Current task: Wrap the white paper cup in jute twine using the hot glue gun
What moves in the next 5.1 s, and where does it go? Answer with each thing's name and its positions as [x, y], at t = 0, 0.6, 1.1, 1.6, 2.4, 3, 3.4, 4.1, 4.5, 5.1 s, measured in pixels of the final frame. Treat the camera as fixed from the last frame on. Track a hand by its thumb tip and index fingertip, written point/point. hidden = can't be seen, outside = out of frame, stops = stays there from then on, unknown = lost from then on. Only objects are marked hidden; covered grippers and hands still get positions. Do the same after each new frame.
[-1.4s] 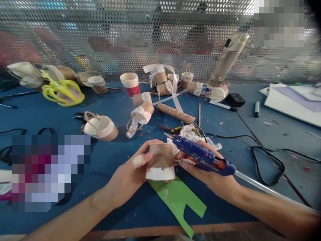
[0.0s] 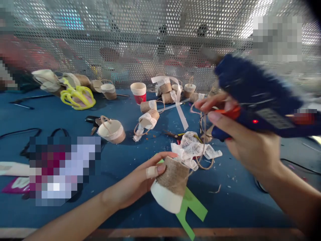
twine-wrapped white paper cup: [172, 184] [165, 165] [159, 157] [156, 155] [157, 154] [158, 153] [158, 153] [159, 154] stops
blue hot glue gun: [216, 147] [221, 155] [212, 179] [210, 187] [209, 189] [211, 184] [213, 187] stops
jute twine spool: [202, 123] [215, 131] stops
left hand: [166, 166]/[177, 158] [158, 153]/[166, 149] [157, 149]/[158, 142] [163, 154]/[152, 142] [162, 155]/[153, 141] [156, 150]/[154, 139] [156, 151]/[155, 139] [151, 148]/[157, 140] [148, 145]/[158, 140] [151, 146]/[160, 144]

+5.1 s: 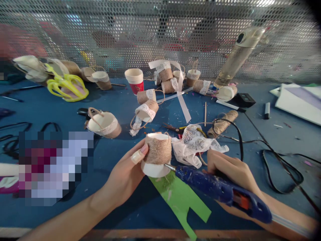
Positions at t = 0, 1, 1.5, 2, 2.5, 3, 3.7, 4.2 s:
twine-wrapped white paper cup: [157, 154] [170, 173] [170, 172] [166, 161] [169, 163] [170, 164] [171, 165] [161, 165]
blue hot glue gun: [221, 191] [227, 179] [219, 185] [224, 177] [217, 164] [215, 163] [216, 165] [215, 172]
left hand: [146, 144]/[158, 140] [169, 163]/[172, 150] [169, 164]/[170, 149] [162, 151]/[162, 141] [161, 153]/[165, 143] [161, 155]/[165, 144] [161, 158]/[166, 143] [158, 147]/[164, 142]
right hand: [210, 170]/[218, 182] [198, 175]/[211, 177] [202, 174]/[205, 179] [197, 176]/[208, 174] [191, 167]/[199, 167] [189, 168]/[200, 169] [189, 171]/[203, 170] [189, 178]/[197, 171]

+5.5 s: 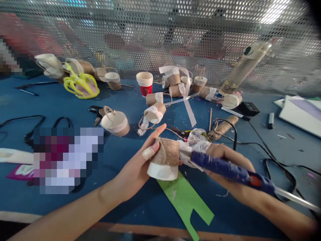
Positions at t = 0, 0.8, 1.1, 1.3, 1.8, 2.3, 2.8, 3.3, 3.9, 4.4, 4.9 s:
twine-wrapped white paper cup: [165, 159] [163, 156] [163, 156] [164, 155] [165, 153] [163, 151] [164, 152] [161, 154] [160, 155] stops
blue hot glue gun: [229, 172] [223, 186] [223, 186] [222, 188] [218, 192] [218, 185] [220, 189] [219, 184] [221, 187] stops
left hand: [157, 142]/[161, 125] [154, 141]/[156, 124] [155, 142]/[154, 124] [157, 143]/[154, 124] [164, 147]/[159, 125] [157, 146]/[155, 125] [156, 144]/[156, 126] [152, 140]/[159, 131] [150, 139]/[160, 134] stops
right hand: [206, 168]/[215, 170] [211, 178]/[220, 180] [210, 178]/[221, 181] [208, 172]/[219, 180] [207, 169]/[217, 182] [211, 169]/[219, 179] [208, 171]/[218, 183] [210, 168]/[220, 178] [209, 169]/[221, 180] [210, 168]/[221, 182] [210, 171]/[222, 182]

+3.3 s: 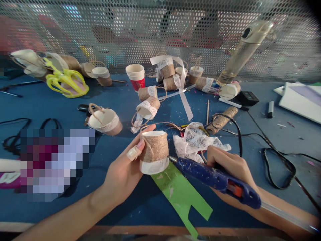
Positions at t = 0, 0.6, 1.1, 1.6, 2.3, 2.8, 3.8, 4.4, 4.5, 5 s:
twine-wrapped white paper cup: [154, 152] [153, 153] [153, 154] [151, 154] [155, 154] [155, 154] [166, 171] [168, 170] [167, 170] [170, 175]
blue hot glue gun: [217, 180] [218, 183] [221, 186] [220, 184] [221, 188] [220, 188] [230, 189] [226, 200] [221, 207] [221, 205]
left hand: [143, 138]/[152, 128] [141, 137]/[153, 131] [141, 136]/[154, 129] [139, 138]/[154, 131] [144, 137]/[157, 132] [146, 138]/[156, 132] [169, 157]/[170, 149] [171, 153]/[169, 149] [171, 154]/[170, 149] [172, 158]/[175, 156]
right hand: [207, 163]/[217, 174] [206, 164]/[219, 176] [207, 163]/[218, 177] [207, 166]/[219, 178] [207, 167]/[219, 180] [208, 167]/[219, 179] [203, 176]/[215, 182] [201, 181]/[212, 190] [198, 183]/[209, 192] [202, 182]/[210, 191]

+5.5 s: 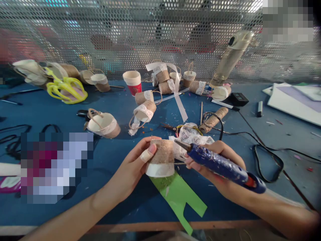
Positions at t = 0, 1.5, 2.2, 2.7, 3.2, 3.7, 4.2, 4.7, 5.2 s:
twine-wrapped white paper cup: [161, 158] [165, 161] [164, 161] [164, 159] [166, 158] [156, 150] [168, 185] [157, 180] [151, 147]
blue hot glue gun: [223, 167] [205, 151] [202, 152] [205, 153] [205, 155] [208, 155] [215, 142] [211, 140] [217, 173]
left hand: [156, 144]/[160, 141] [153, 155]/[158, 140] [162, 159]/[160, 140] [156, 154]/[159, 138] [157, 157]/[160, 140] [148, 142]/[156, 133] [163, 168]/[176, 158] [144, 158]/[168, 140] [139, 136]/[150, 126]
right hand: [192, 169]/[202, 165] [182, 160]/[189, 159] [181, 161]/[189, 160] [183, 161]/[191, 158] [184, 160]/[195, 162] [186, 160]/[196, 157] [187, 148]/[193, 144] [187, 150]/[187, 141] [197, 173]/[211, 172]

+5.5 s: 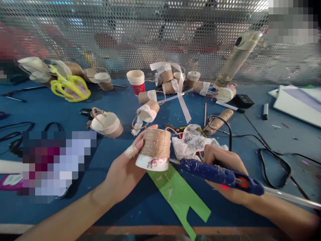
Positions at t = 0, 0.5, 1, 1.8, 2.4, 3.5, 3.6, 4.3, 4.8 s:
blue hot glue gun: [219, 176] [221, 178] [220, 178] [219, 180] [217, 178] [218, 184] [218, 182] [218, 183] [219, 178]
left hand: [143, 139]/[154, 128] [146, 139]/[156, 131] [145, 141]/[153, 129] [147, 144]/[149, 128] [150, 149]/[149, 127] [149, 142]/[154, 127] [150, 142]/[155, 129] [150, 142]/[157, 133] [145, 141]/[154, 135]
right hand: [202, 174]/[217, 174] [200, 171]/[217, 175] [201, 173]/[218, 175] [204, 168]/[219, 174] [205, 168]/[218, 174] [207, 166]/[218, 175] [207, 167]/[219, 176] [209, 168]/[221, 177] [206, 168]/[222, 175]

